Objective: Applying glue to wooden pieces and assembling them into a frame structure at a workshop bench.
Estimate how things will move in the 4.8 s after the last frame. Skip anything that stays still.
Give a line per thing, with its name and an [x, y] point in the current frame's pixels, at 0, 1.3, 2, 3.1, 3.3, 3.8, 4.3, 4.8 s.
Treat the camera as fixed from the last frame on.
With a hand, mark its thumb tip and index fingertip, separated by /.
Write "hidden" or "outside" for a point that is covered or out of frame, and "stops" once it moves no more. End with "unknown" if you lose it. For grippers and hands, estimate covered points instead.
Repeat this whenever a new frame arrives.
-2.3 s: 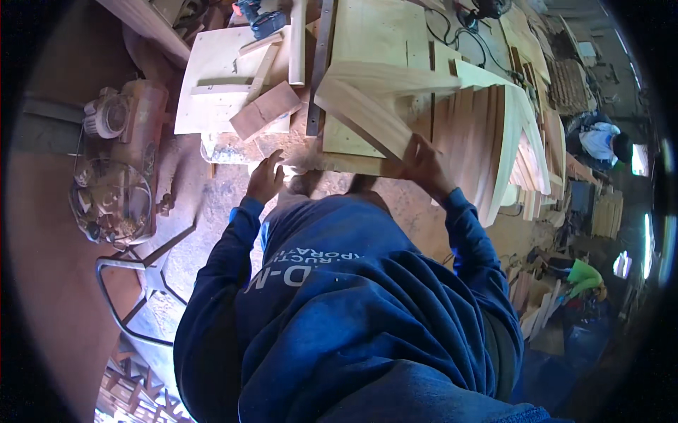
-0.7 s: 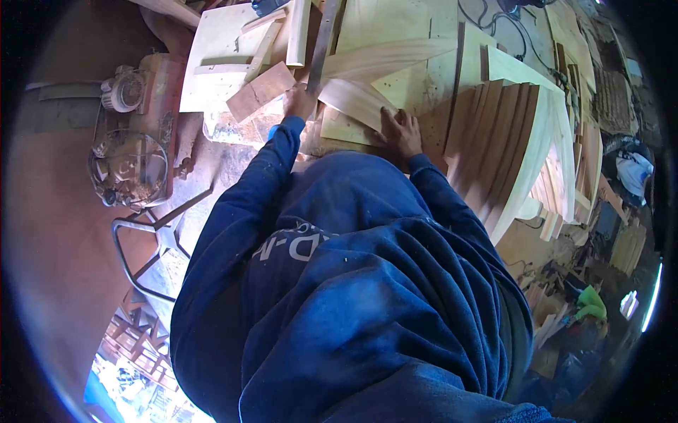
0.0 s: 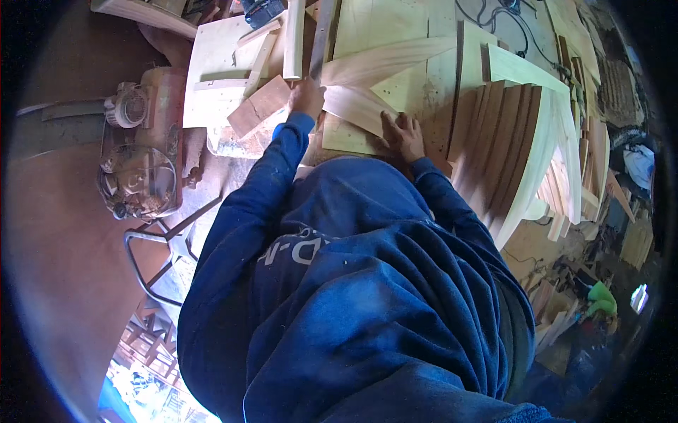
V-shaped wooden frame piece: [360, 85] [360, 79] [359, 72] [360, 61] [361, 58] [361, 53] [362, 48] [362, 43]
left hand: [325, 89]/[310, 82] [327, 76]/[304, 72] [324, 70]/[302, 61] [324, 57]/[309, 58] [325, 56]/[309, 55] [327, 51]/[312, 53] [325, 46]/[318, 47] [328, 39]/[319, 38]
right hand: [382, 138]/[384, 112] [379, 131]/[384, 105] [385, 119]/[385, 95] [390, 103]/[386, 81] [387, 103]/[386, 79] [382, 101]/[386, 75] [386, 94]/[387, 68] [387, 88]/[388, 63]

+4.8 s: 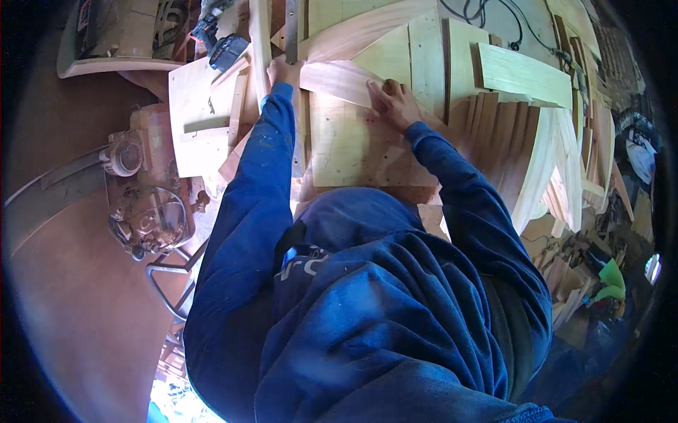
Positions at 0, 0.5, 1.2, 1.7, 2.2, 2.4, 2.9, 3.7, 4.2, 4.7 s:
V-shaped wooden frame piece: [340, 60] [340, 53] [340, 45] [340, 37] [340, 28] [340, 25] [340, 19] [339, 7] [347, 17] [347, 241]
left hand: [303, 61]/[294, 60] [303, 54]/[287, 46] [303, 48]/[287, 44] [303, 39]/[284, 36] [304, 32]/[286, 31] [303, 28]/[284, 28] [304, 22]/[285, 23] [289, 21]/[261, 13] [263, 120]/[213, 92] [308, 242]/[287, 227]
right hand: [372, 109]/[370, 82] [373, 101]/[370, 75] [373, 90]/[370, 66] [370, 82]/[370, 56] [373, 71]/[370, 46] [372, 67]/[369, 42] [369, 62]/[369, 36] [366, 52]/[368, 21] [399, 83]/[406, 42] [430, 298]/[424, 219]

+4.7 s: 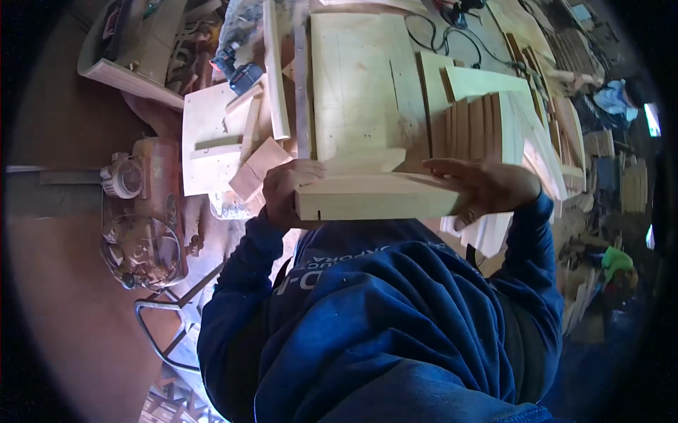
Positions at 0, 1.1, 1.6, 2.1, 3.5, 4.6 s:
V-shaped wooden frame piece: [371, 190] [349, 157] [346, 157] [349, 154] [344, 153] [342, 142]
left hand: [333, 202]/[316, 182] [329, 163]/[299, 144] [307, 155]/[290, 140] [312, 154]/[291, 139] [309, 156]/[292, 146] [309, 142]/[291, 132]
right hand: [455, 233]/[430, 167] [382, 134]/[374, 115] [372, 152]/[362, 120] [368, 150]/[358, 118] [359, 150]/[356, 116] unknown

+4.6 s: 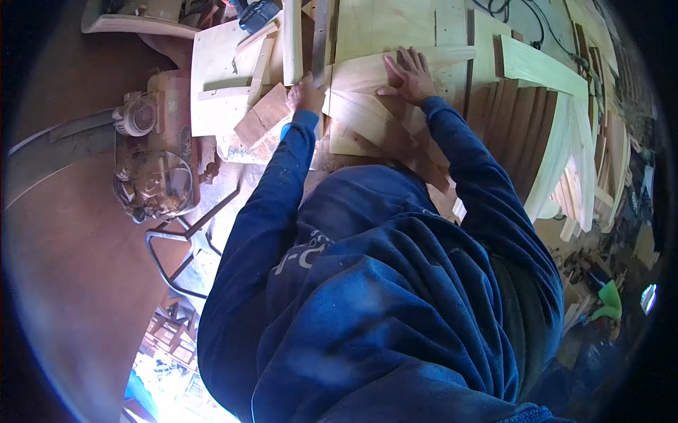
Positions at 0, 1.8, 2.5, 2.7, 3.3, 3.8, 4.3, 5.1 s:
V-shaped wooden frame piece: [367, 91] [367, 59] [368, 50] [367, 51] [369, 40] [370, 34] [370, 28] [372, 22]
left hand: [329, 86]/[310, 74] [326, 54]/[312, 50] [325, 47]/[313, 44] [327, 47]/[311, 40] [330, 40]/[307, 32] [329, 31]/[312, 27] [332, 27]/[315, 24] [334, 19]/[314, 18]

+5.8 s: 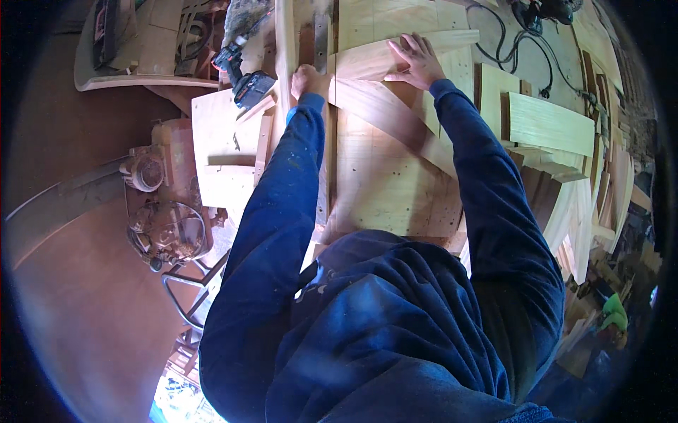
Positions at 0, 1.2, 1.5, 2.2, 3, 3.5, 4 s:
V-shaped wooden frame piece: [374, 79] [374, 68] [373, 67] [374, 60] [374, 53] [375, 45] [382, 38]
left hand: [332, 75]/[314, 76] [331, 65]/[315, 65] [334, 62]/[314, 63] [333, 57]/[314, 58] [333, 49]/[315, 49] [279, 84]/[278, 76] [303, 198]/[301, 190]
right hand: [388, 76]/[389, 39] [387, 67]/[389, 30] [387, 65]/[389, 29] [387, 58]/[389, 22] [387, 50]/[388, 16] [385, 53]/[404, 26] [400, 98]/[419, 69]

